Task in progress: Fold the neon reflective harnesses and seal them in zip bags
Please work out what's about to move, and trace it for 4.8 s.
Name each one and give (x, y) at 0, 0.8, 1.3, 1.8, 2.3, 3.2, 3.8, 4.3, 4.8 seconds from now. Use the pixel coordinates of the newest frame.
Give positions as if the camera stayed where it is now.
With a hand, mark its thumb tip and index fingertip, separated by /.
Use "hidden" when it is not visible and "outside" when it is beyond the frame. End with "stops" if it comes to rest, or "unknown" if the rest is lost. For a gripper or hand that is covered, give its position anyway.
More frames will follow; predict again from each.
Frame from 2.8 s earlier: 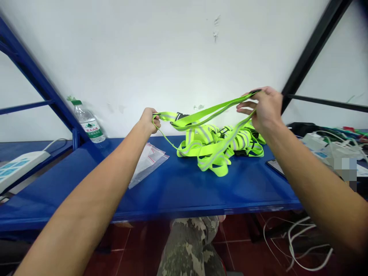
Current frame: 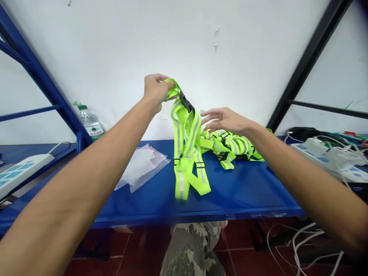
neon yellow reflective harness: (187, 142) (196, 141) (198, 157) (204, 150) (208, 158) (216, 160) (212, 160) (210, 154) (209, 164)
left hand: (177, 84)/(171, 81) (165, 99)/(157, 96) (179, 102)/(178, 93) (168, 113)/(166, 105) (166, 116)/(162, 115) (200, 126)/(203, 121) (189, 123)/(190, 120) (196, 115)/(194, 110) (196, 132)/(200, 124)
right hand: (206, 132)/(200, 119) (232, 108)/(234, 108) (189, 136)/(194, 121) (225, 115)/(226, 112) (237, 126)/(227, 113) (210, 128)/(211, 120) (227, 115)/(225, 109) (216, 116)/(220, 113) (207, 129)/(201, 119)

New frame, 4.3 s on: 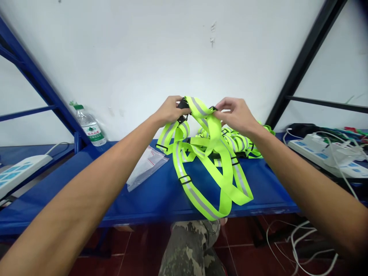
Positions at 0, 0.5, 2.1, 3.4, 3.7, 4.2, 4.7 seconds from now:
neon yellow reflective harness: (207, 152) (207, 162) (193, 144) (199, 144) (191, 150) (189, 156) (189, 158)
left hand: (193, 113)/(190, 108) (193, 130)/(197, 122) (128, 78)/(139, 87) (171, 100)/(172, 98) (184, 114)/(186, 114) (188, 125)/(193, 123) (188, 130)/(192, 129)
right hand: (213, 113)/(216, 110) (204, 127)/(198, 116) (254, 88)/(261, 82) unknown

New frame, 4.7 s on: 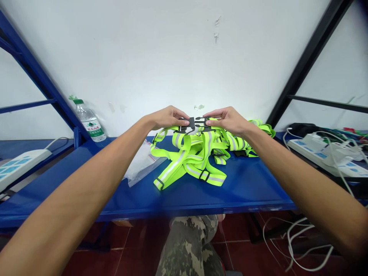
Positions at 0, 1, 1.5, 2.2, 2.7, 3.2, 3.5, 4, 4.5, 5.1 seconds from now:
neon yellow reflective harness: (190, 155) (190, 157) (190, 156) (194, 147) (195, 121) (197, 143) (199, 149) (197, 158) (199, 157) (200, 161)
left hand: (190, 127)/(194, 126) (194, 130)/(198, 127) (178, 144)/(180, 132) (162, 124)/(155, 127) (163, 82)/(151, 83) (161, 152)/(162, 150) (181, 174)/(184, 148) (179, 175)/(183, 167) (179, 171)/(173, 170) (174, 179)/(186, 166)
right hand: (205, 125)/(201, 118) (199, 130)/(196, 124) (215, 139)/(222, 136) (245, 116)/(243, 113) (245, 74)/(253, 76) (237, 146)/(231, 144) (228, 167)/(217, 155) (227, 172)/(222, 167) (201, 178)/(196, 163) (192, 184)/(189, 168)

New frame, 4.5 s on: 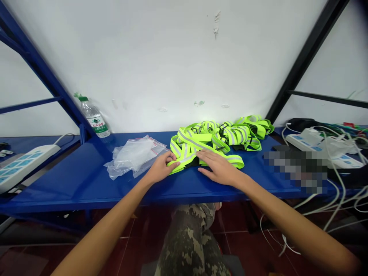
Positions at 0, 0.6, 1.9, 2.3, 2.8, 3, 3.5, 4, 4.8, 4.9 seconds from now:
left hand: (180, 164)/(174, 163) (175, 171)/(187, 159) (167, 176)/(163, 165) (175, 152)/(163, 138) (195, 146)/(187, 140) (195, 146)/(189, 144) (192, 153)/(189, 162) (193, 156)/(188, 158) (204, 170)/(196, 161) (204, 170)/(197, 162)
right hand: (200, 170)/(196, 156) (191, 175)/(189, 161) (181, 165)/(176, 157) (181, 164)/(177, 160) (184, 165)/(185, 166) (189, 165)/(187, 167) (195, 158)/(193, 158) (195, 162)/(194, 163) (232, 169)/(235, 158) (229, 168)/(233, 157)

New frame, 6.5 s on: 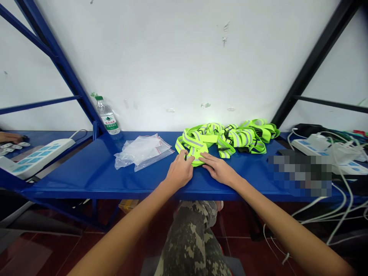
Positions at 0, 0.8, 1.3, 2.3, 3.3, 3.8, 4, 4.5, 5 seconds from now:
left hand: (192, 165)/(194, 160) (192, 163)/(190, 162) (195, 168)/(193, 159) (195, 160)/(194, 159) (195, 156)/(189, 160) (194, 152)/(188, 156) (193, 150)/(188, 155) (195, 150)/(191, 150) (207, 165)/(201, 143)
right hand: (204, 166)/(196, 159) (201, 169)/(196, 156) (201, 166)/(197, 160) (200, 158)/(202, 164) (199, 162)/(197, 160) (198, 158)/(200, 161) (198, 156)/(198, 157) (196, 152)/(193, 151) (203, 145)/(203, 151)

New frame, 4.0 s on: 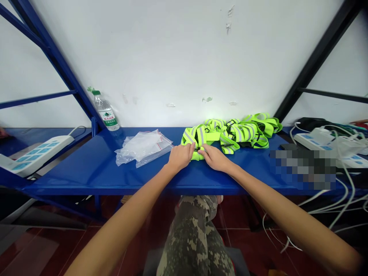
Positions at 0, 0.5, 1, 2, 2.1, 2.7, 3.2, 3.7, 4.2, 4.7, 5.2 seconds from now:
neon yellow reflective harness: (196, 143) (197, 142) (198, 142) (197, 139) (199, 139) (200, 141) (201, 139) (202, 140) (204, 143) (204, 144) (202, 146)
left hand: (195, 145)/(189, 150) (197, 145)/(193, 145) (209, 160)/(202, 138) (195, 141)/(185, 133) (195, 141)/(185, 133) (201, 150)/(193, 137) (196, 144)/(189, 135) (202, 150)/(197, 138) (206, 161)/(202, 148) (204, 157)/(194, 142) (196, 149)/(193, 145)
right hand: (200, 151)/(200, 152) (198, 148)/(194, 146) (205, 140)/(205, 147) (218, 137)/(217, 140) (220, 138)/(219, 140) (205, 149)/(204, 146) (217, 149)/(214, 146) (216, 147)/(214, 144) (207, 160)/(203, 151) (204, 160)/(201, 154) (201, 163)/(197, 153)

